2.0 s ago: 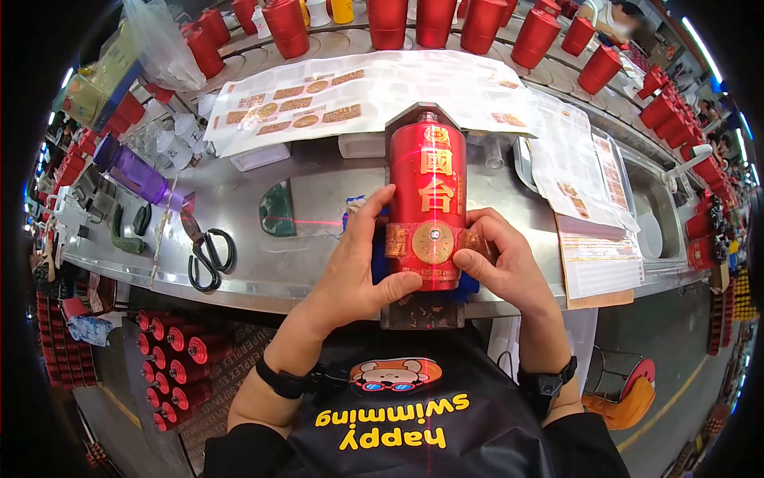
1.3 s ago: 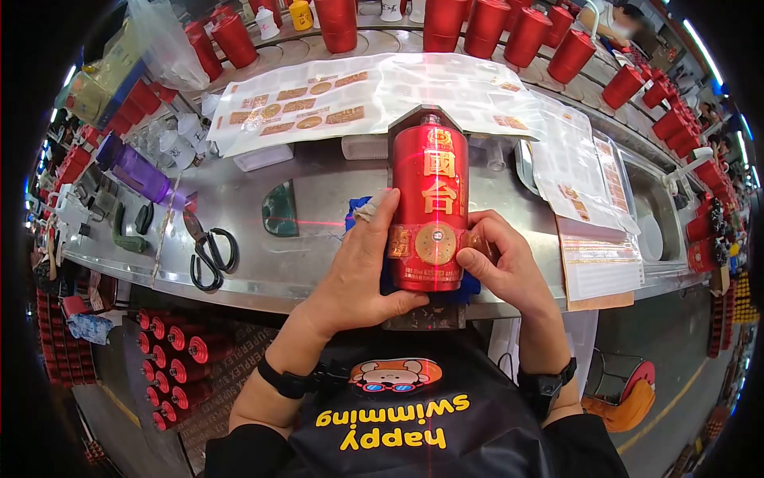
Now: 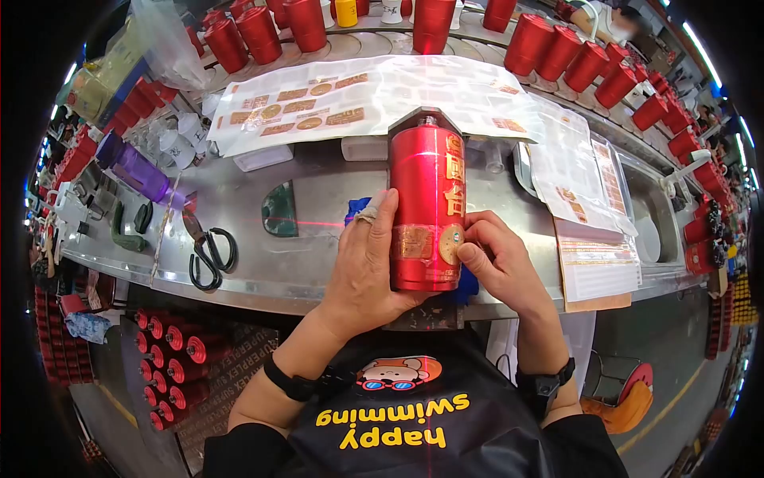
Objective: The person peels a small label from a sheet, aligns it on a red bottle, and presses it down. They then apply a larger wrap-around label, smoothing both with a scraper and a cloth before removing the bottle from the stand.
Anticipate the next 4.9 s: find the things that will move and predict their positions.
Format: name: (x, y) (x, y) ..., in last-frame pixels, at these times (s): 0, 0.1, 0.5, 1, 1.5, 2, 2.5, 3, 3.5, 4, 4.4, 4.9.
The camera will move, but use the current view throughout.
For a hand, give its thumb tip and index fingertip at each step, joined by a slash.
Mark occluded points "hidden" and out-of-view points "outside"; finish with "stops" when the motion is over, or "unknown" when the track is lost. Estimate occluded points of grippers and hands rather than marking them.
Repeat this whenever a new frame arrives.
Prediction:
left hand: (434, 287)/(395, 193) (430, 288)/(395, 192) (435, 289)/(392, 192) (432, 288)/(392, 191) (427, 288)/(398, 190) (428, 302)/(393, 193) (413, 240)/(389, 185) (399, 229)/(389, 187) stops

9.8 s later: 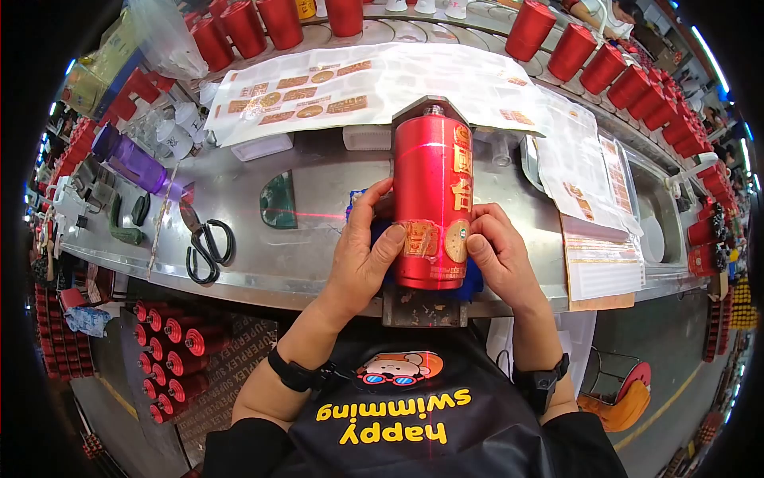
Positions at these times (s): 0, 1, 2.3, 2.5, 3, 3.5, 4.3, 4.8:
gold wrap-around label: (441, 239) (438, 239) (439, 242) (437, 240) (433, 239) (428, 239) (459, 239) (443, 239)
yellow plastic scraper: hidden hidden hidden (488, 228) (482, 204) (456, 204) (511, 232) hidden
left hand: (402, 227)/(390, 183) (402, 226)/(389, 183) (417, 289)/(392, 198) (420, 288)/(402, 199) (416, 272)/(389, 197) (413, 259)/(392, 207) (426, 237)/(414, 229) (410, 234)/(398, 226)
right hand: (463, 238)/(468, 242) (464, 237)/(468, 241) (467, 237)/(469, 240) (483, 231)/(481, 216) (461, 181)/(456, 168) (417, 203)/(404, 189) (511, 222)/(499, 199) (433, 240)/(480, 175)

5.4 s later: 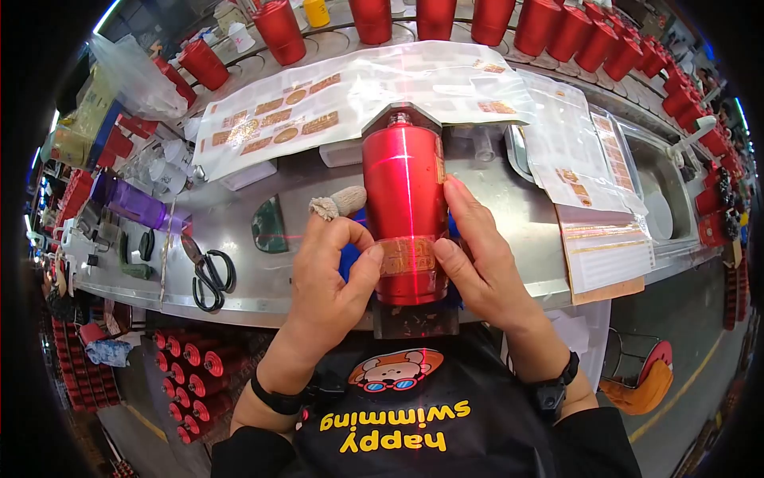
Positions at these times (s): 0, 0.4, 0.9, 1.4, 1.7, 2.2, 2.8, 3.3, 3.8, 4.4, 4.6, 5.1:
left hand: (373, 251)/(364, 248) (371, 251)/(363, 248) (373, 248)/(365, 246) (374, 250)/(365, 247) (375, 249)/(366, 246) (376, 249)/(366, 245) (373, 248)/(366, 253) (382, 257)/(368, 261) (379, 254)/(369, 261) (381, 254)/(369, 259) (381, 253)/(367, 259) (382, 280)/(367, 248)
right hand: (434, 247)/(450, 185) (429, 253)/(449, 185) (415, 254)/(449, 182) (411, 256)/(450, 183) (426, 244)/(449, 182) (425, 245)/(447, 182) (424, 244)/(448, 183) (404, 260)/(449, 180) (407, 256)/(449, 180) (413, 251)/(448, 180) unknown

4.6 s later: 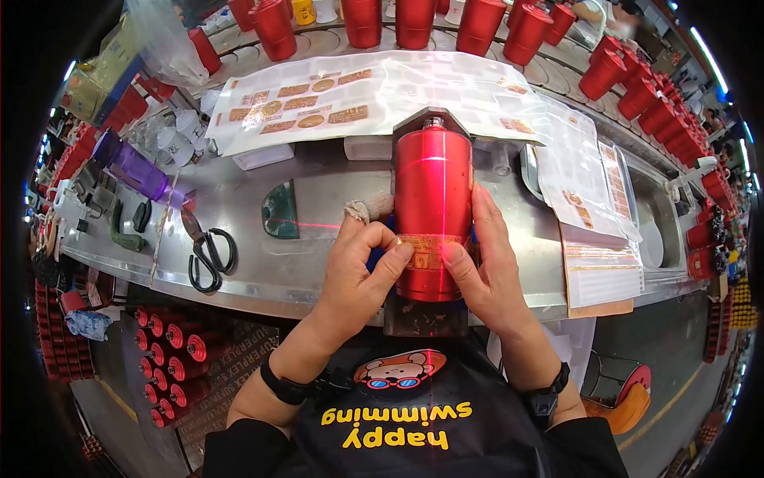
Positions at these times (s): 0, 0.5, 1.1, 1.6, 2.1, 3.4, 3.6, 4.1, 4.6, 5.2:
gold wrap-around label: (431, 252) (431, 252) (458, 257) (437, 252) (439, 253) (479, 268) (478, 267) (452, 254) stops
left hand: (408, 249)/(392, 254) (409, 275)/(398, 242) (432, 296)/(435, 239) (427, 295)/(393, 216) (433, 302)/(386, 212) (454, 259)/(465, 244) (453, 259)/(463, 236) (453, 252)/(413, 175) (442, 250)/(412, 173) (451, 255)/(414, 174)

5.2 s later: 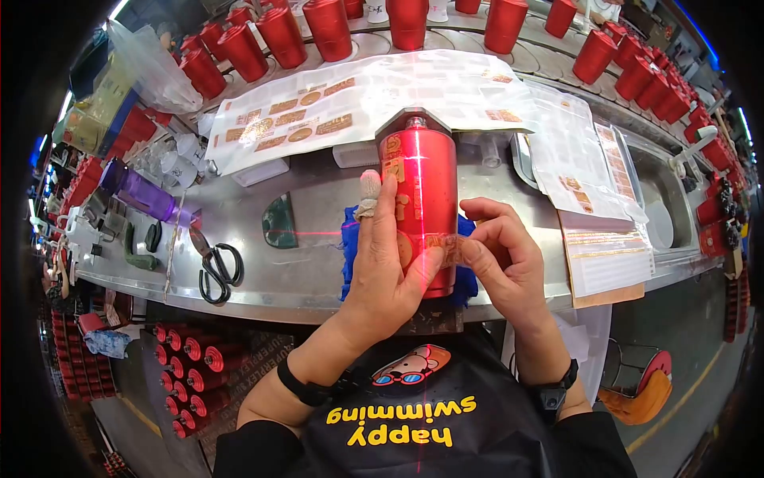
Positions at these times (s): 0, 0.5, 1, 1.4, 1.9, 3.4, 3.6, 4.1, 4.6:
left hand: (435, 251)/(388, 176) (421, 249)/(387, 176) (432, 251)/(385, 179) (431, 250)/(383, 180) (423, 248)/(385, 181) (442, 284)/(381, 191) (446, 283)/(382, 184) (426, 272)/(380, 185) (427, 253)/(378, 180)
right hand: (464, 245)/(470, 246) (461, 247)/(464, 244) (453, 257)/(456, 252) (461, 248)/(464, 246) (459, 246)/(461, 245) (468, 240)/(469, 244) (473, 236)/(468, 245) (460, 254)/(466, 244) (458, 246)/(462, 245)

